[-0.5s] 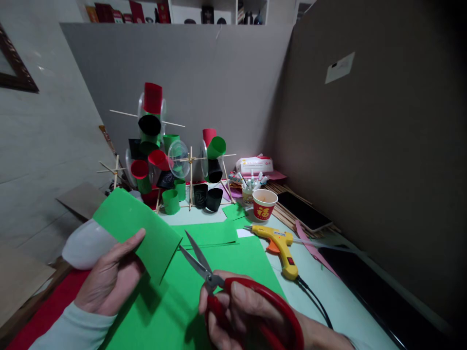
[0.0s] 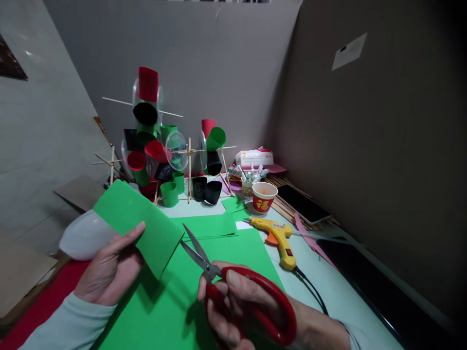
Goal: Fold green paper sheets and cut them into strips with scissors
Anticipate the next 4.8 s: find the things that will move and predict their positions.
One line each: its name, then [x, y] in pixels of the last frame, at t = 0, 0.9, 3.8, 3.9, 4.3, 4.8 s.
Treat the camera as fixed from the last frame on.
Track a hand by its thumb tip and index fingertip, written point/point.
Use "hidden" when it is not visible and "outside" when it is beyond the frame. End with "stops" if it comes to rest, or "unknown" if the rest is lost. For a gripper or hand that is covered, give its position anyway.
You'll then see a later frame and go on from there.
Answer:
folded green paper sheet: [139, 226] [137, 224] [137, 229] [137, 229] [148, 235] [156, 240]
left hand: [151, 226]/[147, 210] [145, 226]/[152, 212] [165, 237]/[164, 241] [165, 237]/[164, 241] [173, 250]/[171, 238] [177, 254]/[173, 240]
right hand: [232, 268]/[201, 301] [229, 264]/[200, 297] [217, 280]/[205, 281] [217, 280]/[205, 281] [216, 286]/[203, 277] [214, 280]/[201, 270]

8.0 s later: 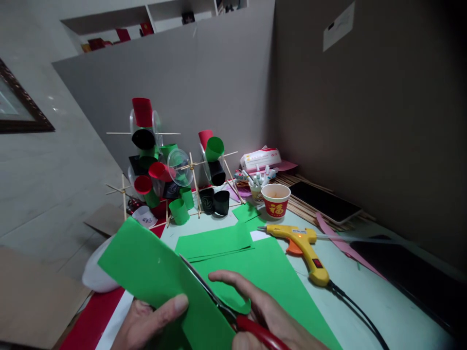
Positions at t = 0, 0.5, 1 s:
red-handled scissors: [233, 317] [235, 321] [245, 271]
folded green paper sheet: [165, 282] [163, 277] [162, 272]
right hand: [225, 349]/[207, 284] outside/[211, 268] [241, 268]/[229, 247]

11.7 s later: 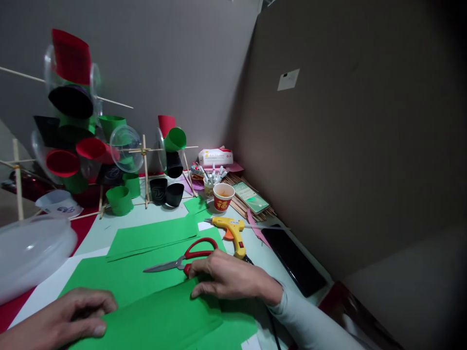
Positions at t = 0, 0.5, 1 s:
right hand: [189, 304]/[190, 289] [189, 299]/[195, 291] [190, 273]/[196, 270]

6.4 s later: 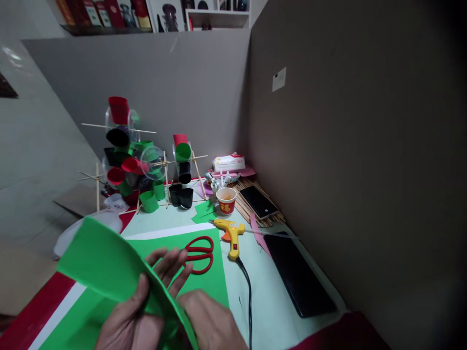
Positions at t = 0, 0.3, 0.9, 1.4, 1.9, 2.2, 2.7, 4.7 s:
folded green paper sheet: [128, 275] [163, 266] [103, 246] [108, 253] [126, 258] [130, 259] [135, 261] [132, 267]
left hand: [148, 264]/[158, 243] [140, 256]/[163, 241] [135, 248]/[146, 238] [123, 254]/[135, 245] [126, 255]/[143, 244] [132, 257]/[145, 248] [133, 256]/[146, 247] [135, 256]/[146, 241]
right hand: [185, 316]/[169, 301] [197, 272]/[183, 250] [154, 262]/[159, 277] [138, 247]/[144, 265] [140, 250]/[151, 267] [142, 255]/[150, 263] [153, 253]/[159, 264] [153, 243]/[155, 255]

